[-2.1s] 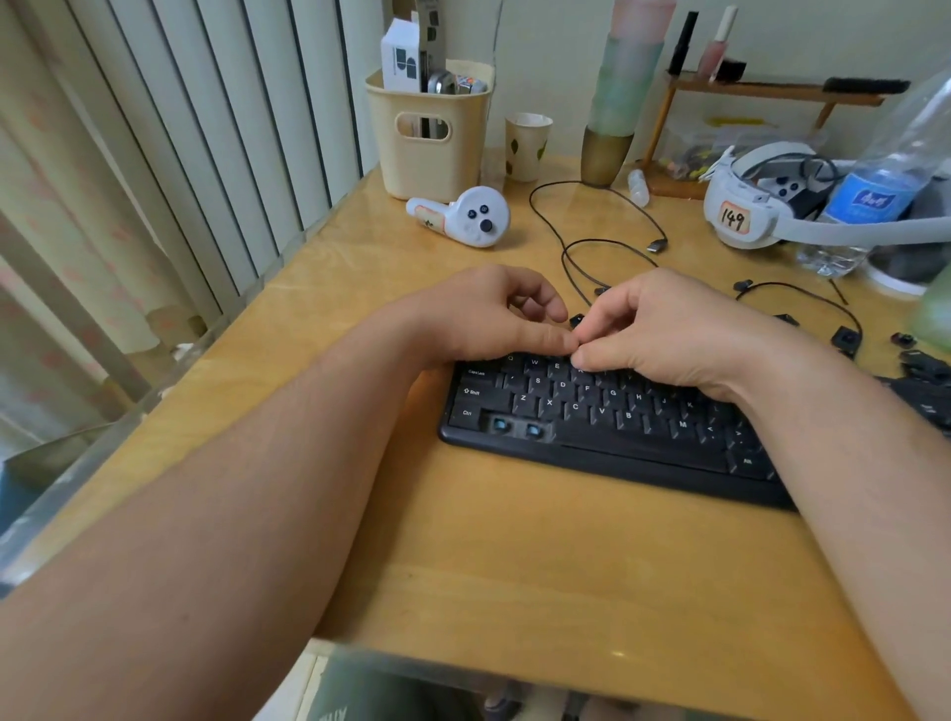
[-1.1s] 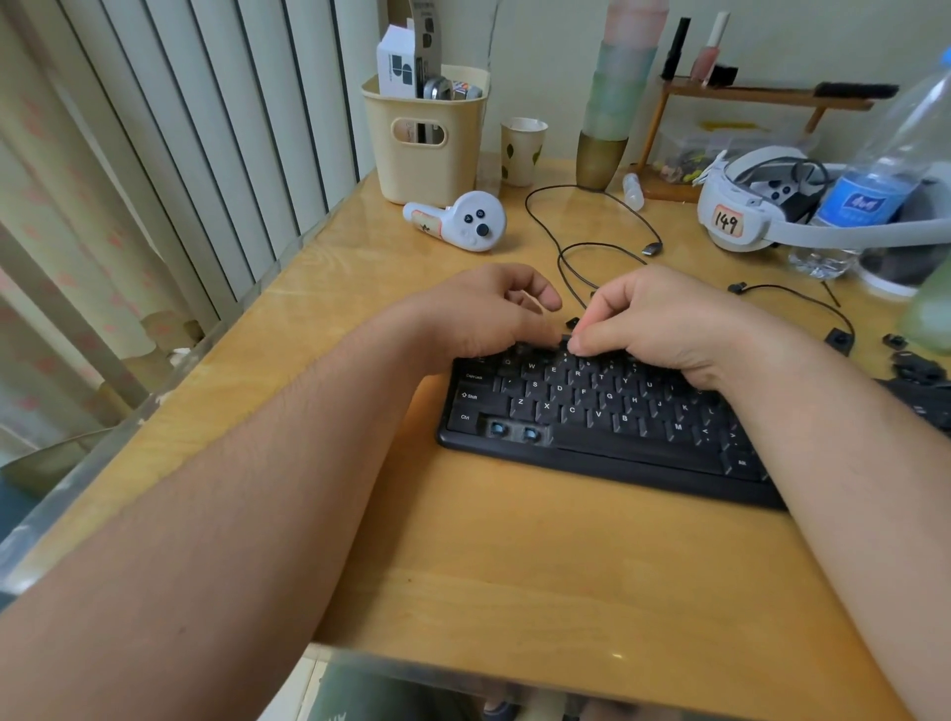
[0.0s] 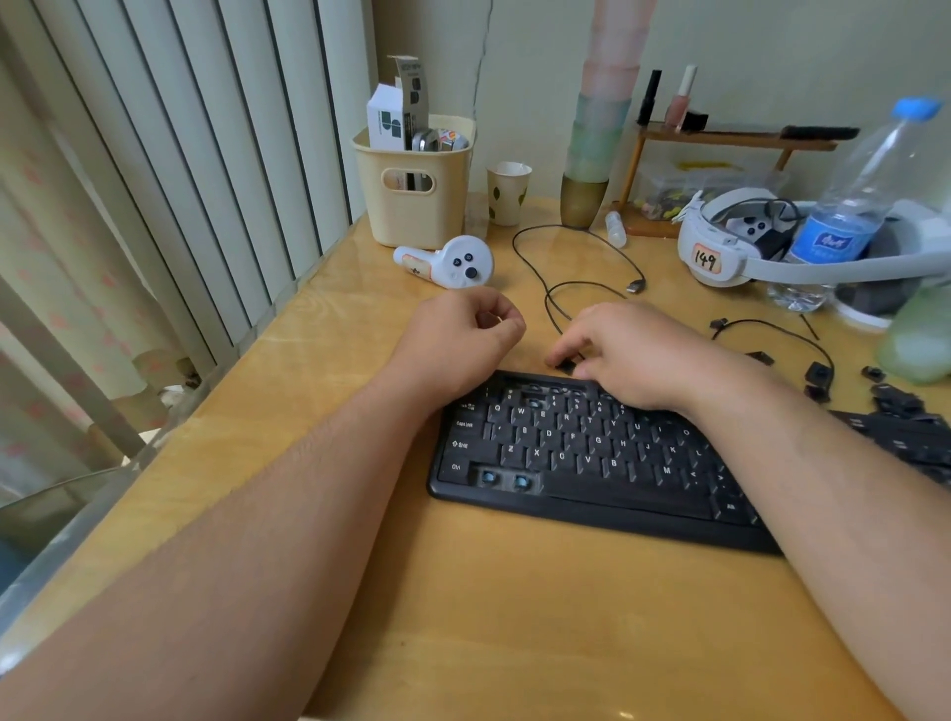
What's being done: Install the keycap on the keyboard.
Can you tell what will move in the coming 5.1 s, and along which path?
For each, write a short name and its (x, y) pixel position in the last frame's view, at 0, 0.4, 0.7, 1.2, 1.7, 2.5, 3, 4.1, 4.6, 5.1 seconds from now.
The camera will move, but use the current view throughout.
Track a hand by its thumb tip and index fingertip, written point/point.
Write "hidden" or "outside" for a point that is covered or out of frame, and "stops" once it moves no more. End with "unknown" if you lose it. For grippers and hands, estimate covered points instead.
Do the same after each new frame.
small black keycap: (566, 364) (561, 319) (570, 308) (559, 310) (550, 322) (535, 392) hidden hidden hidden hidden
left hand: (519, 320)/(520, 332) (526, 316)/(531, 317) (569, 333)/(561, 312) (565, 330)/(552, 309) (540, 336)/(551, 314) (516, 336)/(518, 332) (543, 395)/(540, 352) (520, 364)/(535, 324) (543, 379)/(545, 336) (535, 327)/(533, 318)
right hand: (574, 371)/(537, 358) (569, 319)/(551, 306) (575, 320)/(561, 297) (565, 323)/(562, 310) (554, 337)/(550, 312) (535, 401)/(536, 395) (533, 408)/(535, 400) (535, 390)/(534, 388) (581, 319)/(597, 319) (641, 351)/(639, 340)

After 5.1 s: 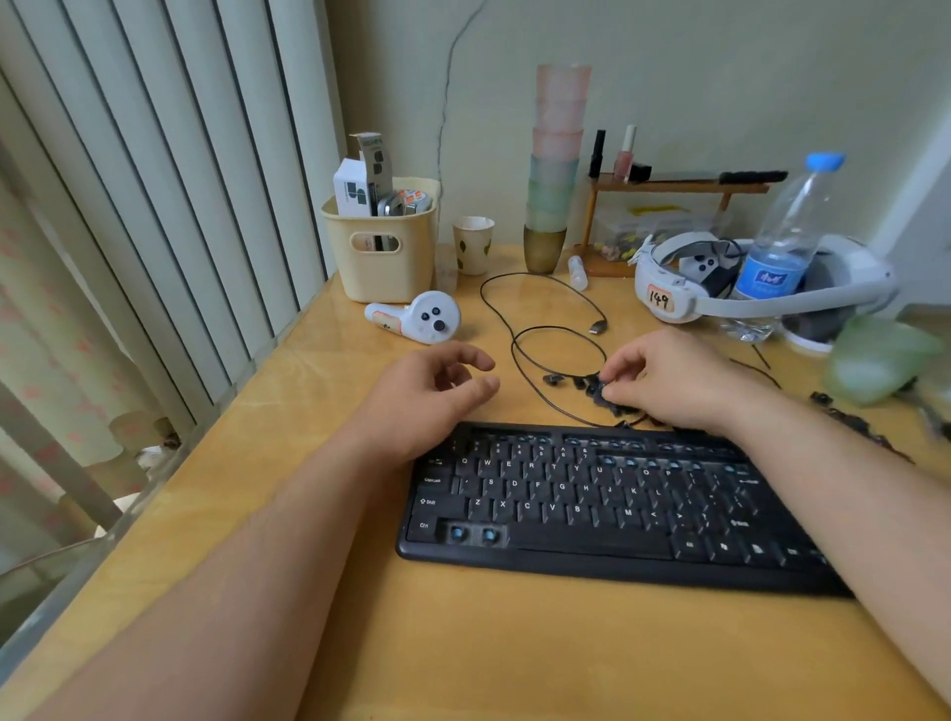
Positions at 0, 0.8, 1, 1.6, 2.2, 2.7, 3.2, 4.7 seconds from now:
black Alt keycap: hidden (551, 373) (547, 385) (543, 386) (523, 407) (526, 409) (488, 521) (492, 526)
left hand: (497, 378)/(495, 369) (526, 371)/(527, 368) (536, 372)/(530, 346) (533, 384)/(527, 334) (520, 408)/(513, 316) (510, 423)/(519, 328) (480, 419)/(494, 386) (475, 516)/(449, 421)
right hand: (602, 392)/(599, 381) (558, 392)/(534, 352) (554, 399)/(527, 340) (552, 401)/(525, 345) (520, 428)/(498, 386) (533, 424)/(521, 406) (481, 537)/(481, 520) (483, 523)/(488, 520)

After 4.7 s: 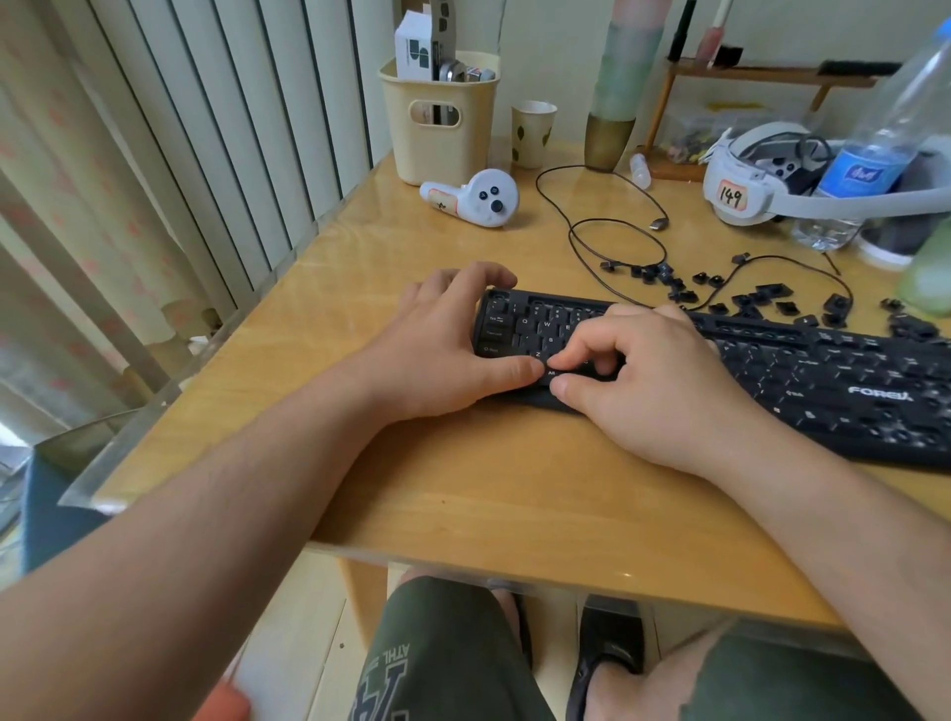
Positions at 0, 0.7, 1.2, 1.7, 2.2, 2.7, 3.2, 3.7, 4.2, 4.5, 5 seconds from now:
black Windows keycap: (608, 266) (608, 266) (608, 266) (608, 266) (608, 266) (608, 266) (609, 232) (613, 232) (613, 236) (603, 241) (527, 304)
left hand: (535, 365)/(514, 279) (544, 366)/(511, 277) (541, 366)/(513, 277) (515, 334)/(509, 271) (533, 330)/(512, 272) (552, 257)/(555, 253) (579, 228)/(588, 213) (608, 211)/(611, 224) (603, 247)/(599, 210) (599, 251)/(592, 217) (529, 317)/(520, 307)
right hand: (545, 368)/(550, 365) (572, 378)/(556, 388) (566, 381)/(553, 396) (586, 381)/(535, 378) (644, 305)/(606, 292) (638, 253)/(615, 238) (623, 220)/(617, 211) (622, 234)/(631, 211) (615, 253)/(625, 189) (610, 257)/(603, 224) (529, 312)/(522, 301)

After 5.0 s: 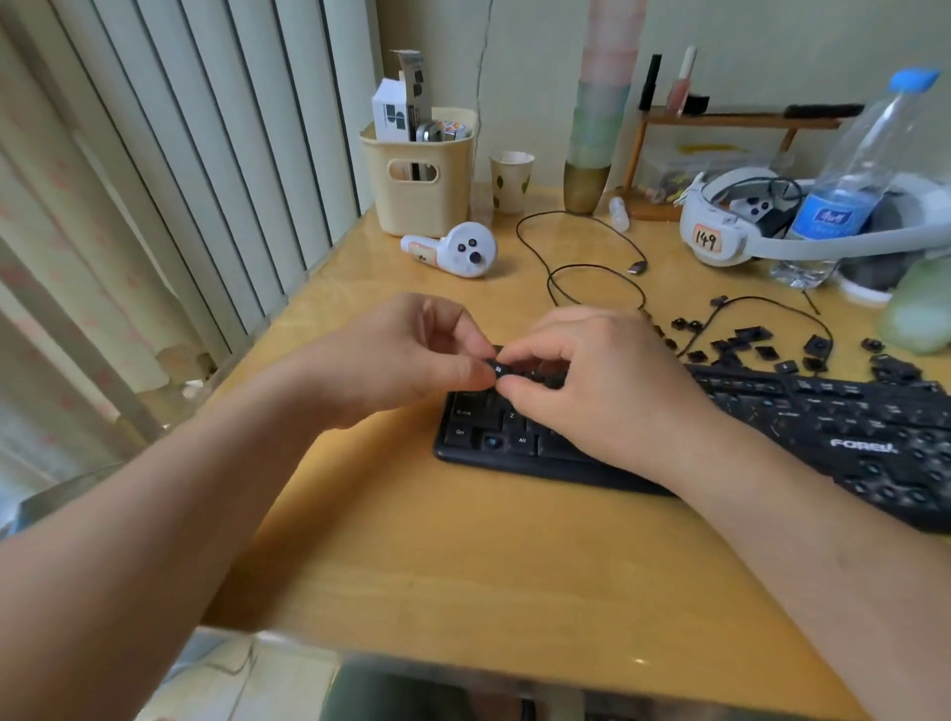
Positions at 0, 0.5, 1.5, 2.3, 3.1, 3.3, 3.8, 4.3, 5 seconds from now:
black Windows keycap: (498, 367) (503, 386) hidden (502, 360) (510, 399) (501, 428) (494, 432) (491, 430) (490, 438)
left hand: (497, 386)/(491, 372) (471, 381)/(487, 366) (457, 450)/(481, 380) (495, 366)/(493, 367) (472, 358)/(477, 349) (470, 376)/(477, 363) (489, 436)/(477, 411) (486, 423)/(477, 394) (490, 427)/(485, 385)
right hand: (498, 379)/(491, 367) (512, 394)/(512, 391) (510, 398)/(511, 392) (509, 375)/(488, 324) (500, 413)/(501, 399) (490, 441)/(497, 431) (479, 436)/(489, 430) (483, 423)/(496, 443) (486, 426)/(501, 445)

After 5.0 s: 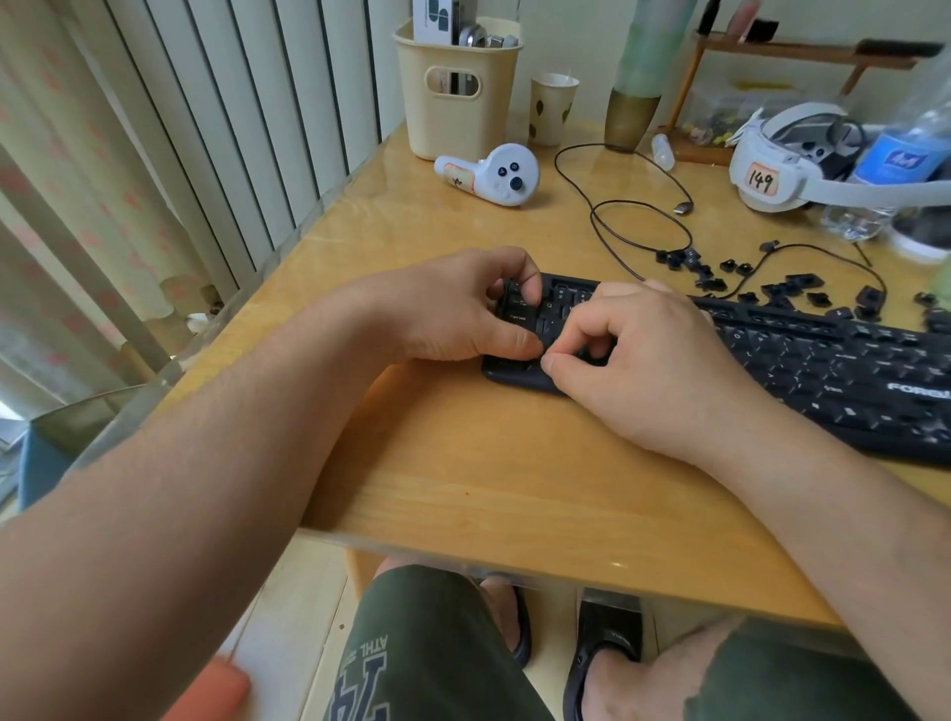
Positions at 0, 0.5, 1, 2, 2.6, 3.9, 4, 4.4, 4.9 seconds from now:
small black function keycap: hidden hidden hidden hidden (642, 189) (622, 198) (616, 205) (611, 228) (613, 243)
left hand: (541, 350)/(536, 308) (521, 319)/(527, 286) (545, 351)/(545, 293) (641, 223)/(637, 222) (643, 202)/(635, 190) (610, 217)/(612, 196) (602, 224)/(607, 202) (603, 244)/(601, 226) (601, 248)/(607, 237)
right hand: (542, 347)/(557, 366) (571, 349)/(531, 356) (635, 293)/(597, 284) (650, 248)/(648, 248) (642, 178)/(628, 195) (628, 212)/(626, 181) (623, 221)/(618, 186) (618, 239)/(612, 229) (618, 248)/(616, 243)

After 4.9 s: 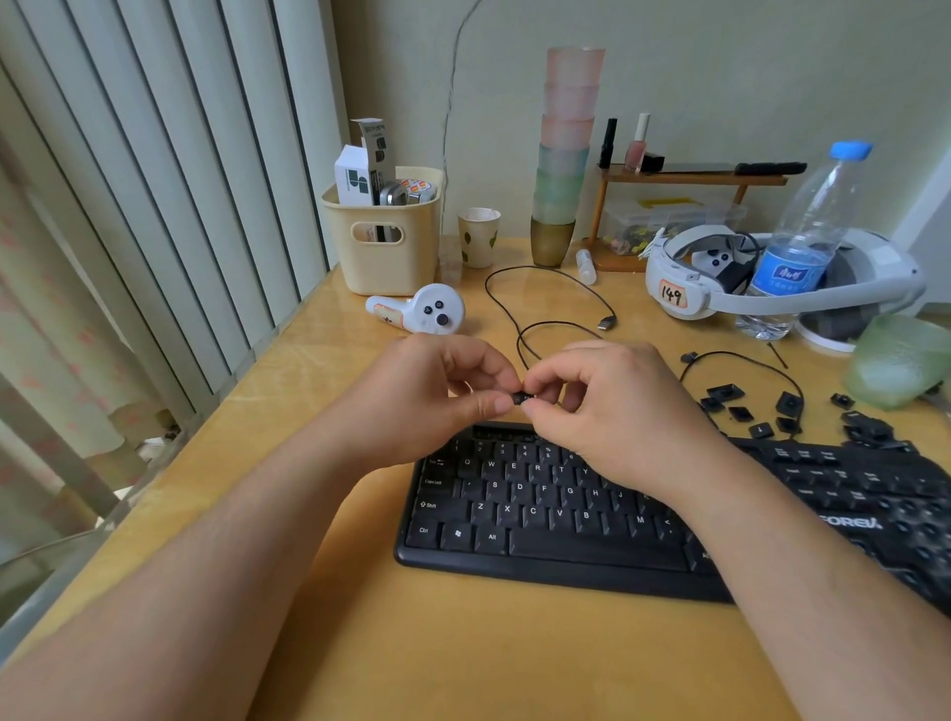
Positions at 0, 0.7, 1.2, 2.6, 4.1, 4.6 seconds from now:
small black function keycap: (520, 397) (527, 428) (523, 433) (574, 457) (545, 432) (541, 398)
left hand: (510, 402)/(514, 392) (431, 400)/(479, 403) (424, 398)/(474, 397) (514, 407)/(512, 413) (489, 405)/(524, 400) (531, 391)/(523, 376)
right hand: (526, 402)/(523, 397) (527, 435)/(530, 429) (523, 436)/(524, 434) (566, 414)/(558, 413) (539, 436)/(534, 433) (544, 397)/(528, 391)

